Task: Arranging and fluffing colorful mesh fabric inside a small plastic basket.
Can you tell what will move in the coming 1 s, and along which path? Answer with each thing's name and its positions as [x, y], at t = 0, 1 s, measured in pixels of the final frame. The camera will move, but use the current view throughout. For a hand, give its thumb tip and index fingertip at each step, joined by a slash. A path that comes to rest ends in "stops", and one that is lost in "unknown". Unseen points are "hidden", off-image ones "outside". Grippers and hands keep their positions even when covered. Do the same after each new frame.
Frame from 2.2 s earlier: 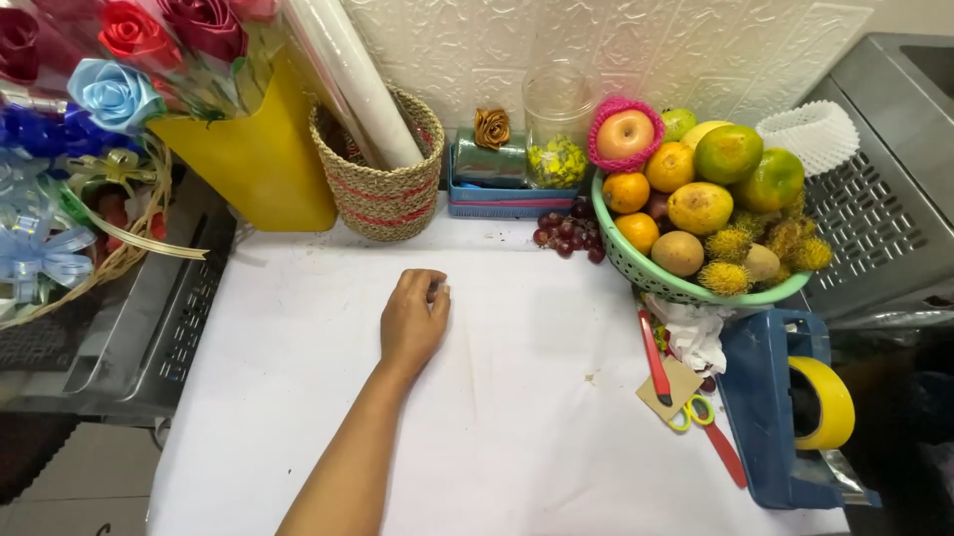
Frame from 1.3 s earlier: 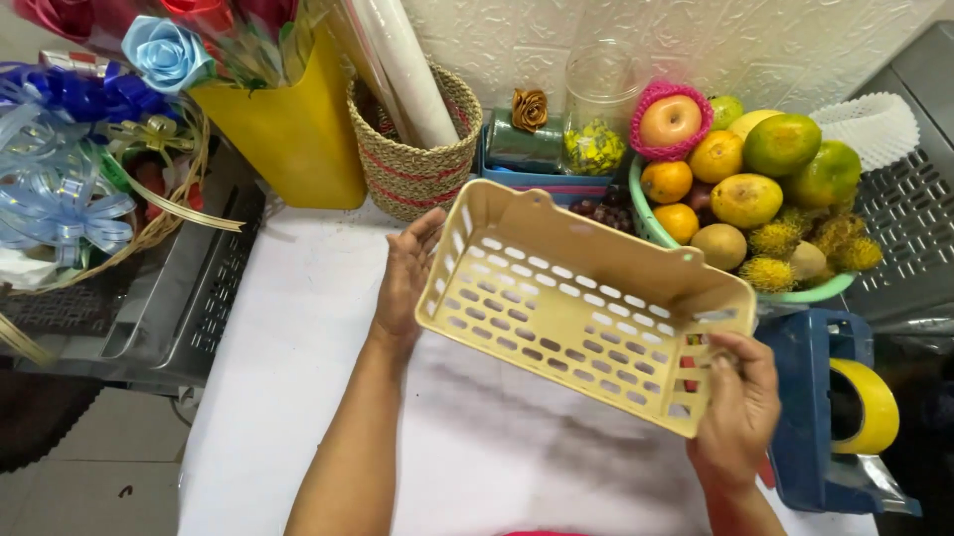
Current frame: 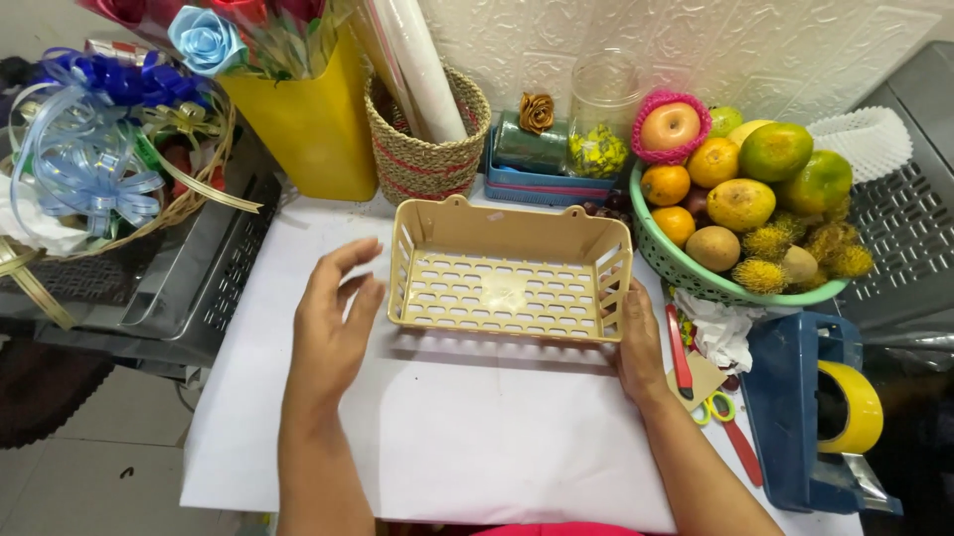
left hand: [378, 277]/[369, 244] [145, 518]/outside
right hand: [636, 289]/[619, 270] [639, 311]/[636, 284]

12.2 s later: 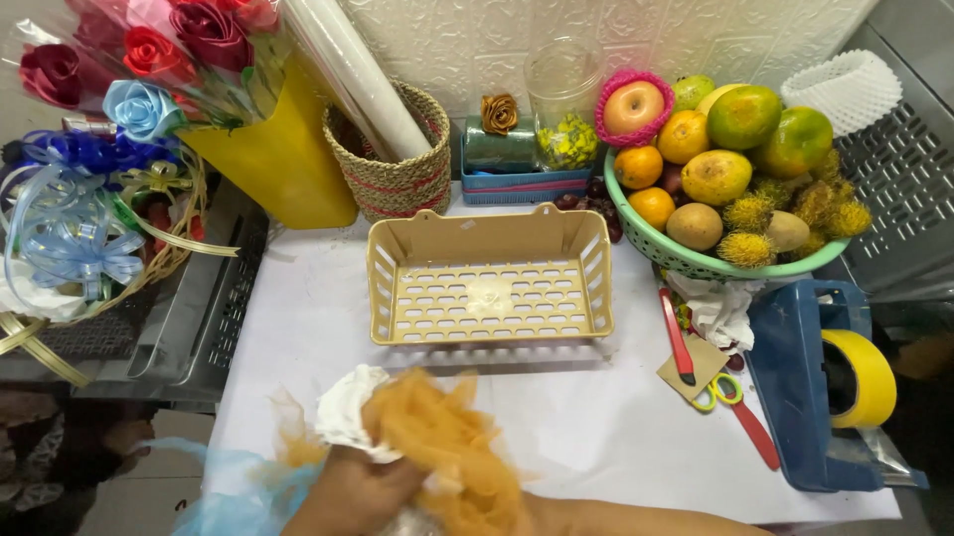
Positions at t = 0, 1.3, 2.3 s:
bundle of orange, pink and blue mesh fabric: [417, 454] [503, 441] [506, 421]
right hand: outside/[408, 483] [551, 314]/[561, 286] [562, 290]/[555, 269]

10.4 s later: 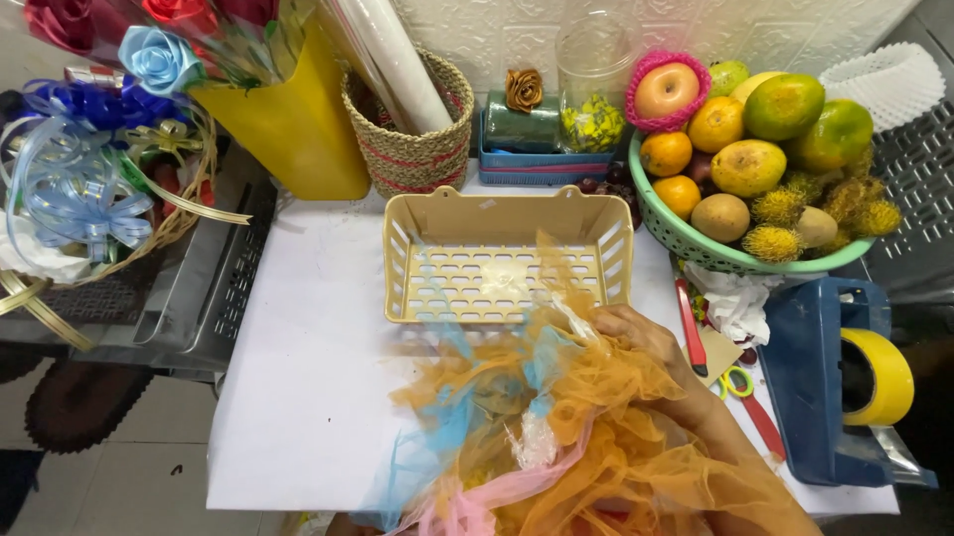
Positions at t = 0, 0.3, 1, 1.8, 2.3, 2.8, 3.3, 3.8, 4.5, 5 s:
bundle of orange, pink and blue mesh fabric: [552, 424] [558, 435] [537, 322] [515, 335] [495, 329] [494, 308] [491, 336] [497, 329] [491, 332] [486, 335]
right hand: [590, 361]/[580, 331] [584, 358]/[591, 329] [555, 211]/[546, 180] [545, 253]/[528, 188] [518, 306]/[554, 193] [551, 212]/[573, 206] [524, 247]/[534, 242] [581, 284]/[539, 224] [505, 335]/[483, 337] [513, 289]/[484, 285]

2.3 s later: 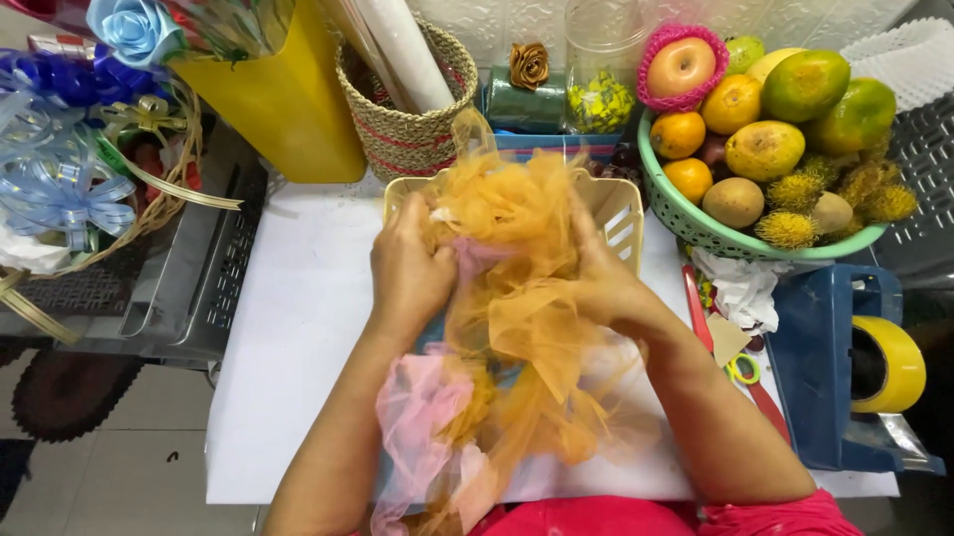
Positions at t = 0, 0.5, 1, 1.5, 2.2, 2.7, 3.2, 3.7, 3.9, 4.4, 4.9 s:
bundle of orange, pink and blue mesh fabric: [499, 320] [499, 299] [494, 327] [499, 319] [494, 322] [488, 326] [490, 316] [501, 302] [502, 276] [494, 310] [492, 313]
left hand: [445, 245]/[432, 216] [430, 225]/[437, 211] [477, 273]/[475, 200] [470, 262]/[479, 211] [469, 270]/[473, 216] [458, 241]/[472, 206] [460, 274]/[474, 208] [468, 248]/[490, 202] [472, 217]/[490, 186] [458, 291]/[475, 243] [456, 270]/[475, 234]
right hand: [523, 297]/[561, 179] [559, 199]/[582, 192] [526, 234]/[537, 228] [586, 273]/[544, 211] [510, 327]/[487, 329] [517, 278]/[487, 274] [493, 276]/[500, 283] [547, 294]/[559, 177] [557, 267]/[590, 149] [594, 265]/[552, 216] [553, 296]/[533, 223]

